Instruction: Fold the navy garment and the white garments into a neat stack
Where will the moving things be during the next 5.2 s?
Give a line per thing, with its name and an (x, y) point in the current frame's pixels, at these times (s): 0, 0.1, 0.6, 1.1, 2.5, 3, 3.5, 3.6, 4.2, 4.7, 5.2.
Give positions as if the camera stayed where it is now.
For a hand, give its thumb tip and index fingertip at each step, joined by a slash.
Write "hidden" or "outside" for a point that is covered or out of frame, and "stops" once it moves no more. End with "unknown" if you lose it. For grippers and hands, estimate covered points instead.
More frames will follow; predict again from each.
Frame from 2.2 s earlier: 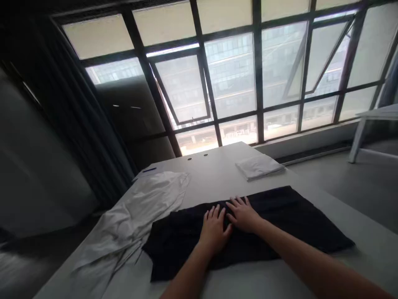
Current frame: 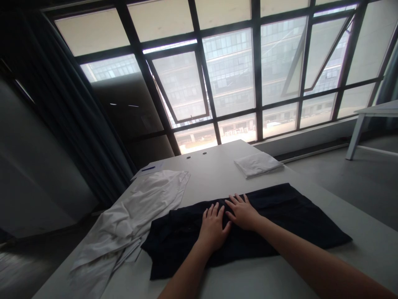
navy garment: (246, 233) (246, 233) (246, 233) (246, 233) (246, 233) (238, 231) (235, 232) (234, 232) (253, 230) (261, 227) (261, 221)
right hand: (226, 212)/(225, 201) (226, 212)/(225, 201) (226, 213)/(225, 201) (235, 209)/(237, 194) (261, 202)/(262, 190) unknown

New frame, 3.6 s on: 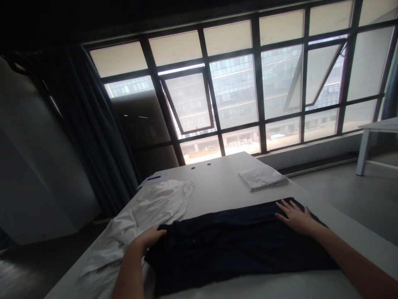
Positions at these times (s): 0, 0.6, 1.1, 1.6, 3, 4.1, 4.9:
navy garment: (239, 244) (258, 241) (266, 240) (265, 234) (265, 231) (266, 237) (262, 239)
left hand: (169, 231)/(165, 228) (228, 219)/(226, 213) (248, 245)/(244, 228) (250, 260)/(245, 234) (202, 282)/(221, 248) (229, 280)/(228, 242) (231, 291)/(230, 249)

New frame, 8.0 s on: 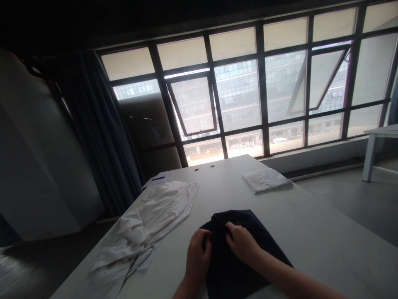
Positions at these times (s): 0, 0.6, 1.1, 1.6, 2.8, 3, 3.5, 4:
navy garment: (241, 252) (239, 249) (237, 255) (238, 254) (238, 255) (239, 253) (222, 231) (217, 229)
left hand: (208, 239)/(211, 236) (201, 234)/(198, 225) (202, 231)/(203, 229) (202, 229)/(203, 231) (201, 230)/(202, 225) (235, 274)/(238, 249) (236, 262)/(228, 233) (226, 262)/(214, 230)
right hand: (228, 233)/(224, 231) (202, 274)/(204, 254) (233, 212)/(232, 206) (240, 209)/(239, 213) (241, 212)/(243, 213) (242, 211)/(243, 213) (232, 217)/(231, 212) (220, 236)/(221, 220)

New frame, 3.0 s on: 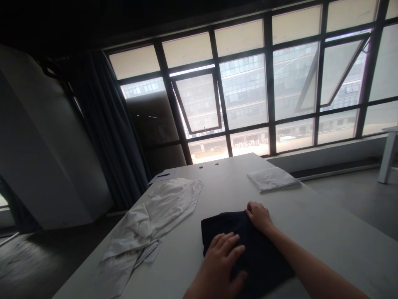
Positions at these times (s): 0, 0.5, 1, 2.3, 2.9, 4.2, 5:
navy garment: (244, 252) (227, 229) (221, 226) stops
left hand: (240, 272)/(243, 248) (240, 260)/(233, 231) (230, 260)/(219, 227) unknown
right hand: (247, 210)/(248, 211) (237, 215)/(235, 210) (225, 234)/(226, 218) unknown

